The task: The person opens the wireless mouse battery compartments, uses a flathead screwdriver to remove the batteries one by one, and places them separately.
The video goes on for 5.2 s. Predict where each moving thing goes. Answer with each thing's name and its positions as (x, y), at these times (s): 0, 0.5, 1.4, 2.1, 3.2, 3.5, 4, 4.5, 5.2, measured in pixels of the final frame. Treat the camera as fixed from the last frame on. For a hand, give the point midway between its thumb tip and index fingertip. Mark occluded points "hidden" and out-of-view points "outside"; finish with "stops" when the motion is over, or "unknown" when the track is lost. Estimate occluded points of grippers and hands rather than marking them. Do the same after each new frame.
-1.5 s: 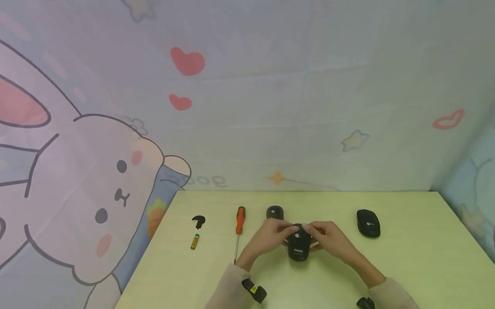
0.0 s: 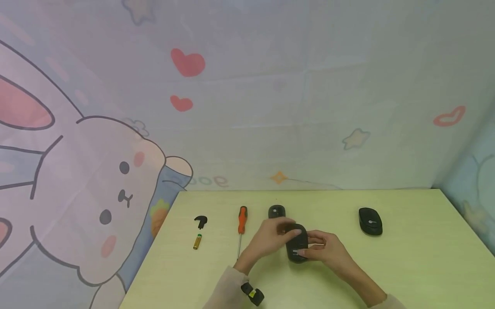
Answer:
black battery cover: (299, 229) (298, 230) (296, 232) (295, 235) (290, 219) (279, 212) (253, 210) (232, 218) (225, 221)
left hand: (294, 223) (297, 224) (295, 228) (294, 231) (281, 214) (270, 210) (246, 204) (227, 208) (220, 212)

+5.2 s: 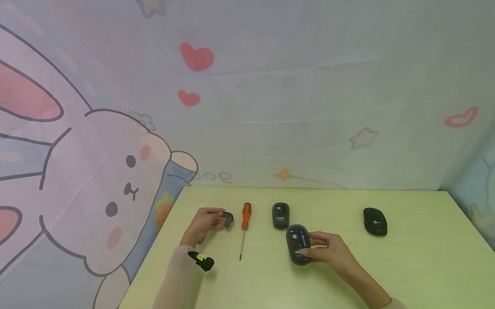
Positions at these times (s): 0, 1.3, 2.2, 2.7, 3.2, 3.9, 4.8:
orange-handled screwdriver: (244, 227) (244, 227) (244, 227) (244, 227) (248, 222) (258, 208) hidden
left hand: (223, 208) (223, 206) (236, 206) (245, 208) (248, 207) (249, 207) (257, 191)

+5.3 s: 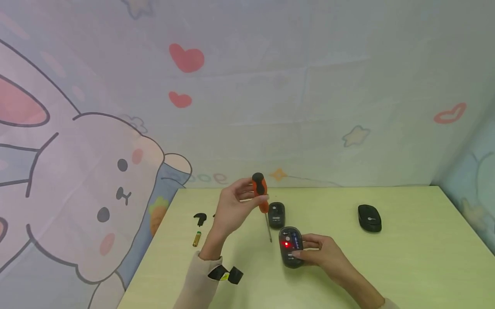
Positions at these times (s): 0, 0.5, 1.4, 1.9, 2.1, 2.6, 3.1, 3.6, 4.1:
orange-handled screwdriver: (264, 207) (272, 204) (287, 208) (287, 215) (290, 220) (292, 227) (295, 242) (291, 222) (278, 210)
left hand: (262, 189) (269, 186) (285, 203) (285, 210) (287, 214) (288, 220) (292, 235) (287, 219) (273, 203)

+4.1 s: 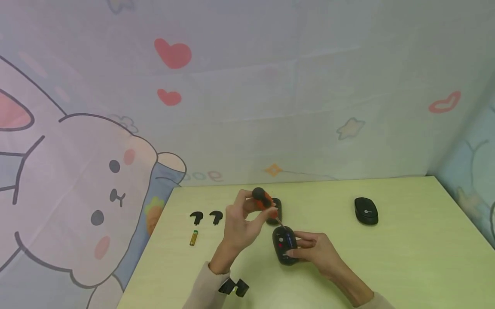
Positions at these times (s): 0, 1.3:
left hand: (268, 201) (258, 185)

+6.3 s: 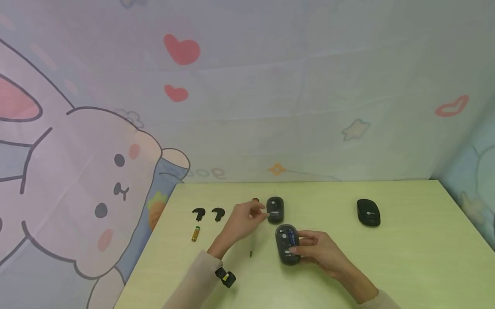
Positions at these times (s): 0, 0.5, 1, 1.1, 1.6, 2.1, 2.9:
left hand: (264, 208) (282, 220) (291, 229) (292, 230) (290, 230) (291, 232) (291, 235)

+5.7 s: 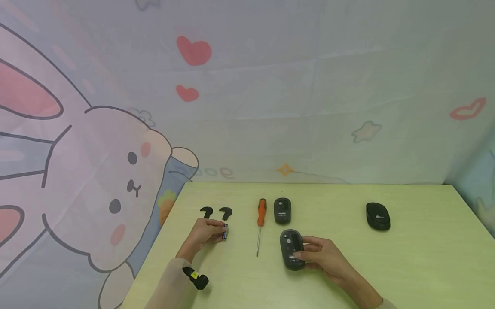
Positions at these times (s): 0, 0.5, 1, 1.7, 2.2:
left hand: (226, 223) (225, 223) (224, 222) (248, 219) (283, 225)

